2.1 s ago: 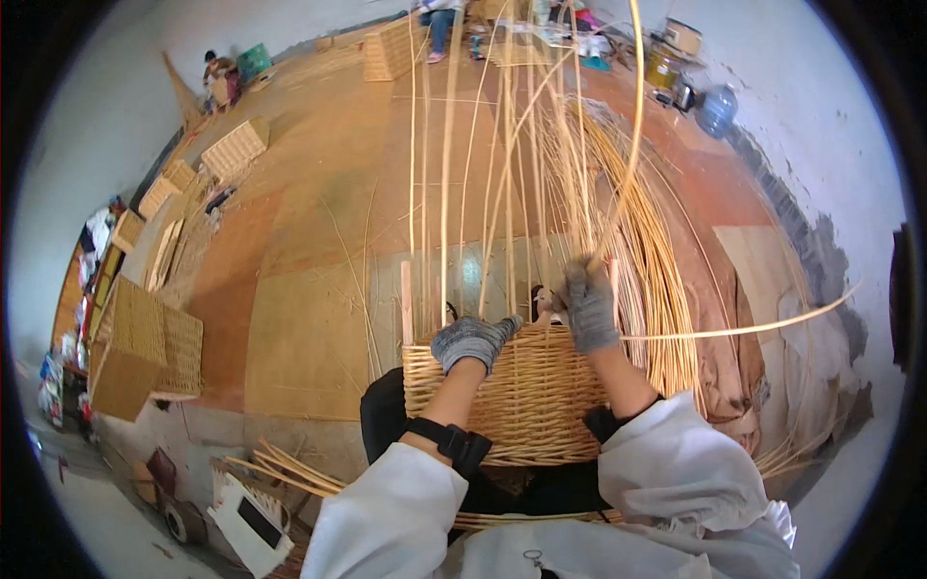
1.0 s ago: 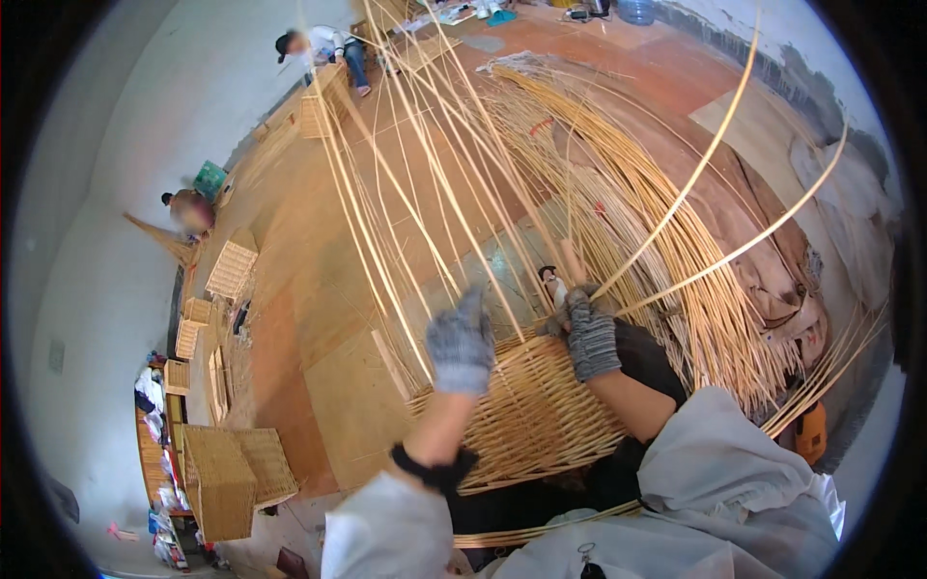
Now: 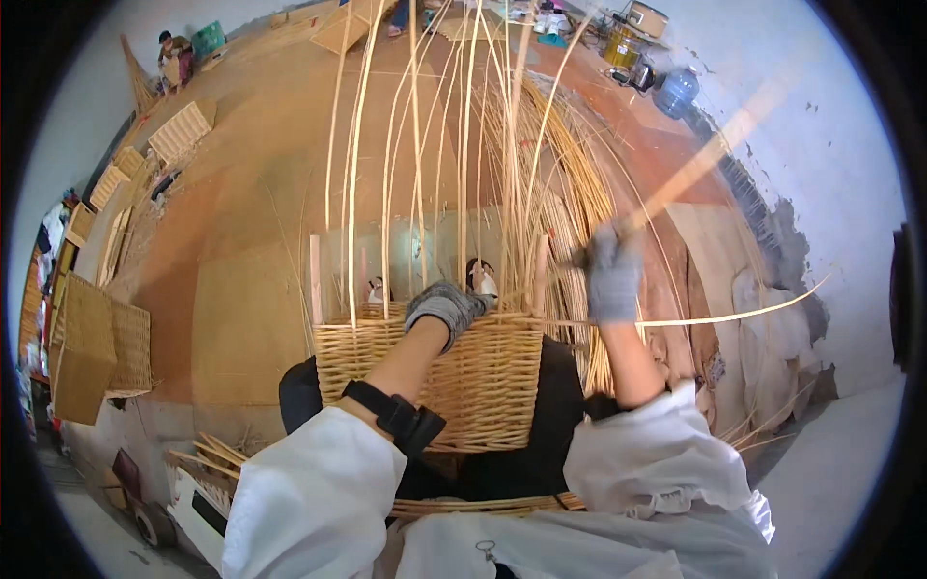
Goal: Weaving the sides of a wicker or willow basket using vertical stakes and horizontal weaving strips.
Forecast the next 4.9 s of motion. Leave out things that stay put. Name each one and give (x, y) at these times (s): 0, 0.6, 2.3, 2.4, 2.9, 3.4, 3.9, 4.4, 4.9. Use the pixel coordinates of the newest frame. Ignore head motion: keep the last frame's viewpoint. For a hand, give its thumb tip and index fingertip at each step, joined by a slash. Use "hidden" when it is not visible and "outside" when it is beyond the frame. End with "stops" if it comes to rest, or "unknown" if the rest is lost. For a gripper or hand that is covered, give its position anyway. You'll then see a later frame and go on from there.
unfinished wicker basket: (449, 388) (450, 387) (405, 357) (405, 359) (406, 362) (410, 363) (416, 367) (427, 373) (421, 386)
willow weaving rod: hidden hidden (485, 315) (486, 324) (497, 274) (574, 263) (386, 140) (454, 118) (533, 182)
willow weaving rod: (674, 185) (708, 299) (469, 208) (469, 208) (469, 208) hidden hidden hidden hidden
left hand: (491, 306)/(456, 325) (506, 326)/(471, 318) (306, 307)/(335, 309) (307, 308)/(335, 310) (312, 313)/(327, 323) (350, 292)/(347, 284) (375, 315)/(365, 317) (386, 313)/(369, 312) (385, 323)/(357, 319)
right hand: (593, 220)/(595, 224) (636, 299)/(630, 303) (424, 314)/(422, 318) (422, 316)/(420, 320) (420, 299)/(418, 303) (422, 303)/(419, 306) (398, 228)/(401, 191) (428, 163)/(444, 153) (471, 270)/(502, 237)

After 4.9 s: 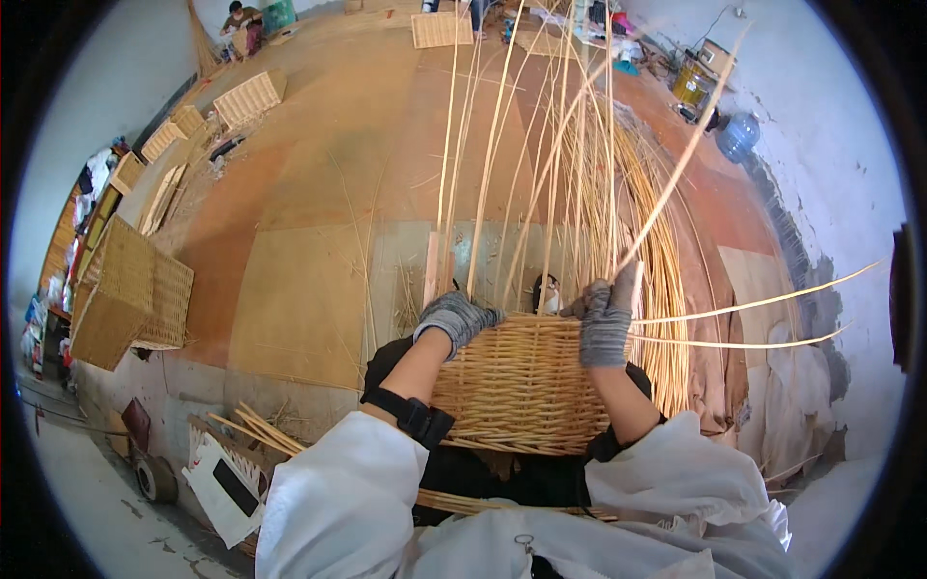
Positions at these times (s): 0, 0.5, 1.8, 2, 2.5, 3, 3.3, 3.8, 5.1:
willow weaving rod: (652, 217) (677, 205) (711, 269) (620, 169) (731, 253) hidden hidden hidden hidden
left hand: (497, 320)/(461, 313) (502, 289)/(478, 264) (558, 301)/(538, 302) (554, 302)/(527, 305) (573, 304)/(538, 304) (619, 323)/(599, 301) (613, 315)/(579, 287) (630, 368)/(606, 313) (500, 342)/(464, 300)
right hand: (591, 283)/(617, 259) (604, 287)/(619, 269) (635, 288)/(647, 284) (601, 233)/(609, 217) (663, 284)/(685, 271) (692, 315)/(701, 301) (653, 239)/(658, 234) (653, 318)/(660, 297) (548, 365)/(549, 336)

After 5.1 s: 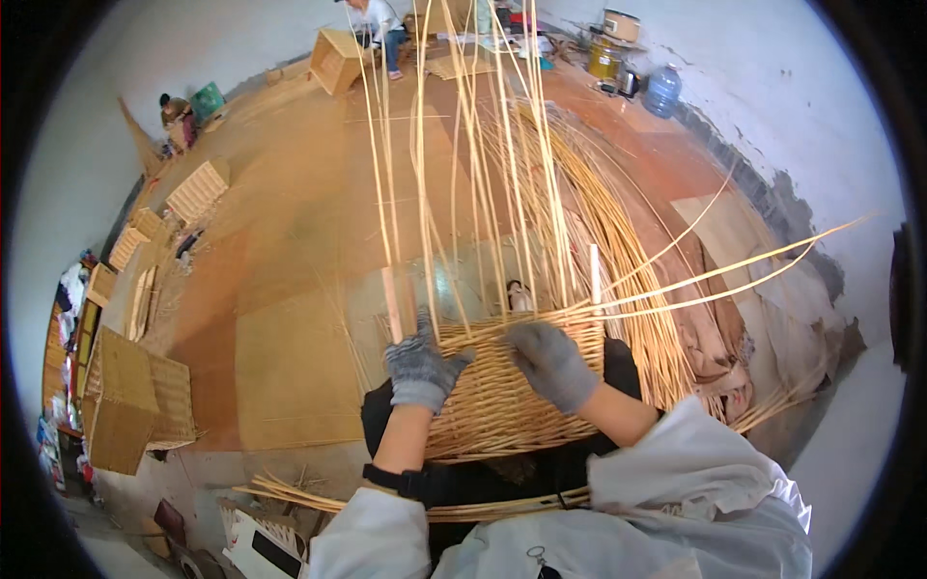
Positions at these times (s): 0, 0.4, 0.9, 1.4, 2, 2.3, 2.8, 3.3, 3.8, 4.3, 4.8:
unfinished wicker basket: (500, 388) (527, 380) (506, 383) (518, 381) (512, 374) (515, 367) (515, 367) (515, 367) (515, 367) (515, 367) (522, 374)
bundle of spare willow rods: (485, 510) (485, 510) (485, 510) (485, 510) (485, 510) (392, 515) (378, 498) (362, 487) (444, 487) stops
willow weaving rod: hidden hidden hidden hidden hidden hidden (335, 513) (327, 522) (403, 468) (501, 372) (494, 316)
left hand: (470, 353)/(429, 325) (492, 356)/(467, 320) (437, 298)/(430, 320) (549, 315)/(529, 275) (456, 505)/(459, 486) (340, 527)/(339, 527) (338, 508)/(341, 502) (341, 519)/(345, 519) (298, 486)/(285, 463) (461, 409)/(465, 377) (422, 332)/(412, 316)
right hand: (515, 360)/(507, 334) (593, 339)/(601, 309) (532, 295)/(534, 262) (587, 307)/(597, 292) (592, 388)/(590, 378) (486, 524)/(481, 511) (449, 508)/(441, 497) (450, 538)/(435, 530) (519, 498)/(517, 489) (560, 348)/(552, 337) (506, 324)/(508, 317)

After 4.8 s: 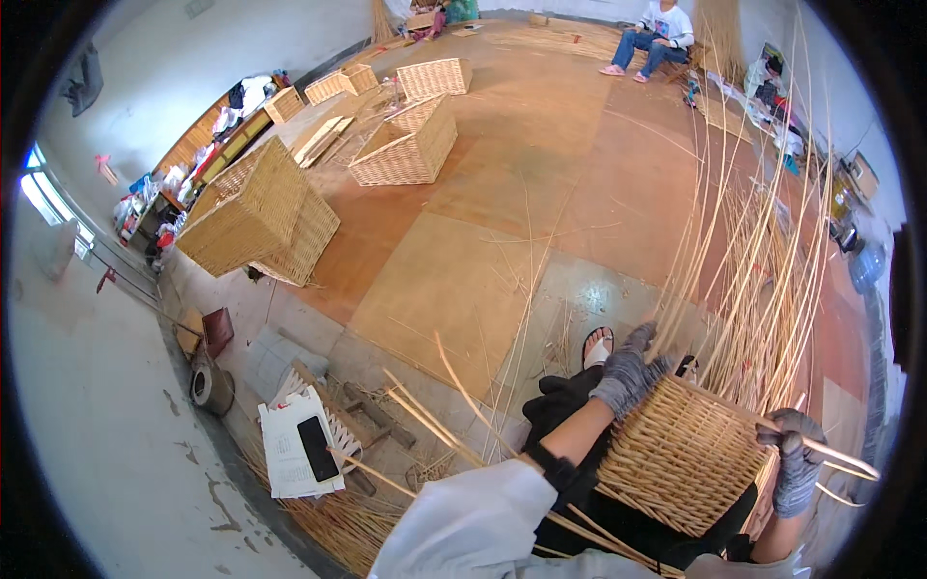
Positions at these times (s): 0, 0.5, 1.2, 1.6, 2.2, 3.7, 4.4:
willow weaving rod: (775, 428) (783, 431) (765, 401) (753, 390) (718, 465) (785, 410) (784, 430)
left hand: (668, 379)/(661, 355) (668, 418)/(652, 394) (630, 369)/(636, 367) (638, 383)/(646, 376) (676, 320)/(689, 350) (640, 303)/(669, 348) (646, 304)/(675, 346)
right hand: (788, 445)/(775, 432) (798, 455)/(794, 438) (741, 395)/(738, 393) (679, 379)/(679, 375) (664, 411)/(666, 403) (735, 390)/(726, 386) (735, 402)/(724, 389)

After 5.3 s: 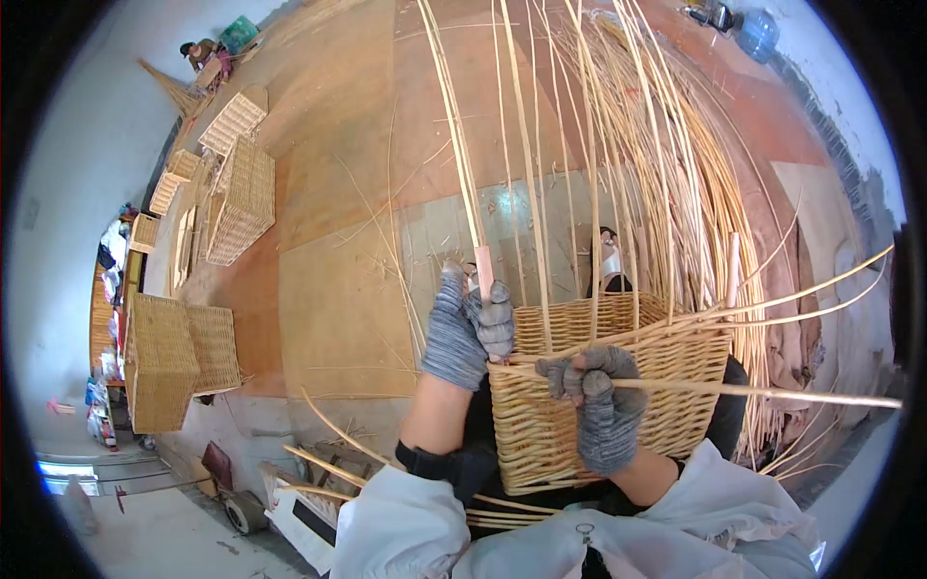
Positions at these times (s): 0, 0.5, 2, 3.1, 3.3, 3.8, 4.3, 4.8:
unfinished wicker basket: (601, 394) (596, 398) (566, 404) (595, 410) (618, 400) (616, 406) (618, 391) (616, 391)
willow weaving rod: (681, 386) (681, 342) (475, 178) (775, 303) (763, 254) (566, 177) hidden hidden
left hand: (430, 269)/(489, 302) (499, 338)/(516, 326) (516, 349)/(494, 350) (539, 319)/(507, 308) (545, 332)/(491, 307) (580, 312)/(557, 303) (600, 319)/(566, 321) (598, 317)/(553, 320)
right hand: (593, 384)/(574, 367) (606, 349)/(602, 338) (468, 214)/(469, 187) (713, 308)/(713, 302) (641, 324)/(645, 315) (671, 297)/(668, 299) (627, 194)/(627, 156) (737, 259)/(728, 251)

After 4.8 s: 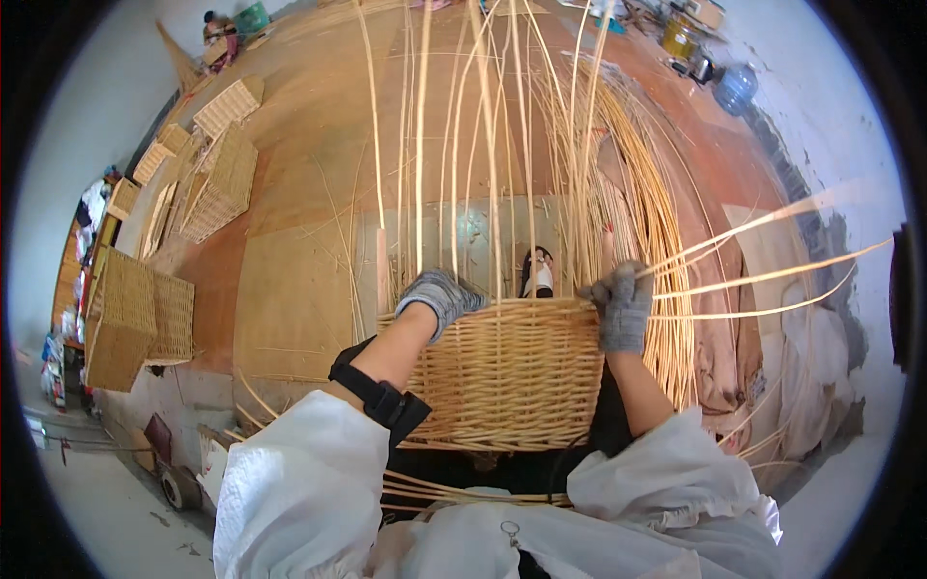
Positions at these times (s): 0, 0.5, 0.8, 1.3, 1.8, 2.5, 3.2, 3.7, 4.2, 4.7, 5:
unfinished wicker basket: (504, 373) (512, 366) (509, 378) (514, 373) (514, 367) (550, 479) (505, 407) (461, 389) (461, 389) (473, 393) (470, 388)
bundle of spare willow rods: (456, 496) (456, 496) (456, 496) (456, 496) (456, 496) (456, 496) (456, 496) (428, 503) (472, 508) stops
willow weaving rod: hidden hidden hidden hidden hidden hidden hidden hidden (565, 494) (667, 333) (649, 326)
left hand: (486, 299)/(451, 302) (537, 272)/(512, 271) (560, 308)/(531, 313) (564, 290)/(524, 294) (504, 271)/(470, 251) (598, 555)/(581, 486) (310, 402)/(364, 356) (349, 497)/(347, 487) (428, 516)/(439, 494) (470, 377)/(436, 338) (481, 369)/(439, 332)
right hand: (615, 252)/(612, 248) (658, 261)/(667, 267) (614, 201)/(622, 170) (687, 264)/(692, 256) (699, 299)/(692, 300) (659, 489)/(772, 430) (622, 371)/(620, 350) (553, 490)/(555, 477) (618, 504)/(585, 489) (711, 327)/(700, 328) (704, 319)/(694, 320)

